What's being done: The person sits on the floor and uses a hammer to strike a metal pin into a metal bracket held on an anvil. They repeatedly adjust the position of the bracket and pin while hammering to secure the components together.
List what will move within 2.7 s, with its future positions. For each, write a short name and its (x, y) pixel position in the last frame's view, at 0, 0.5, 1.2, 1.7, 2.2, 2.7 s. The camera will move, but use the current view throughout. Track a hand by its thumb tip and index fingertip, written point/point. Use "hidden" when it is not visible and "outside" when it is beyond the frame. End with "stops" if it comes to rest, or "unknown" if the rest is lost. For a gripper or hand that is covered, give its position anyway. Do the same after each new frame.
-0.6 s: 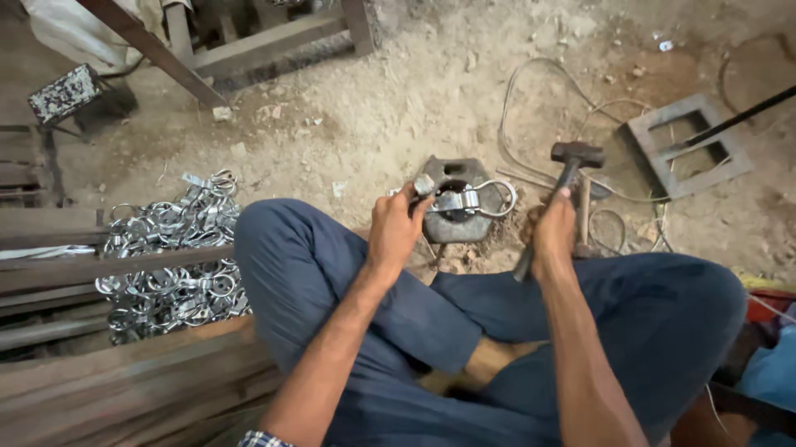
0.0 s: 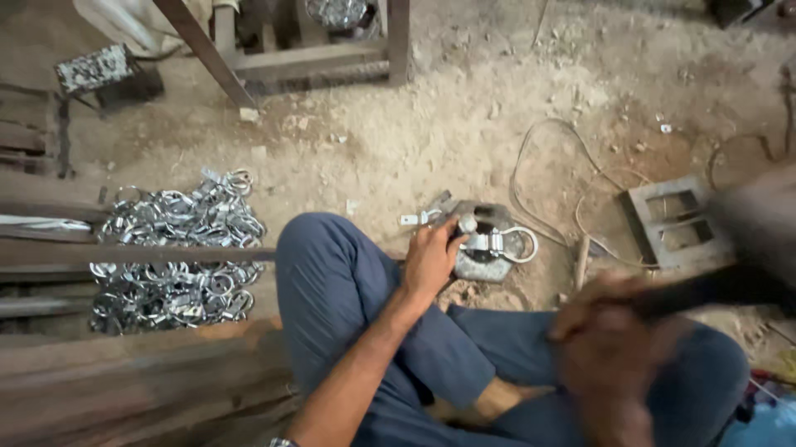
hammer with dark metal handle: (728, 276) (553, 300) (550, 304) (585, 306) (574, 320) (583, 319)
metal pin punch: (464, 228) (445, 224) (425, 446) (417, 439) hidden hidden
shiny metal bracket with ring: (493, 243) (493, 243) (493, 243) (485, 239) (472, 242) (492, 228)
left hand: (465, 236)/(457, 220) (459, 229)/(448, 220) outside/(413, 444) (537, 267)/(539, 255) (533, 259)/(551, 247) (452, 227)/(461, 208)
right hand: (535, 297)/(538, 305) (567, 322)/(541, 331) (563, 320)/(537, 331) (589, 320)/(559, 328) (577, 341)/(545, 336) (586, 343)/(556, 347)

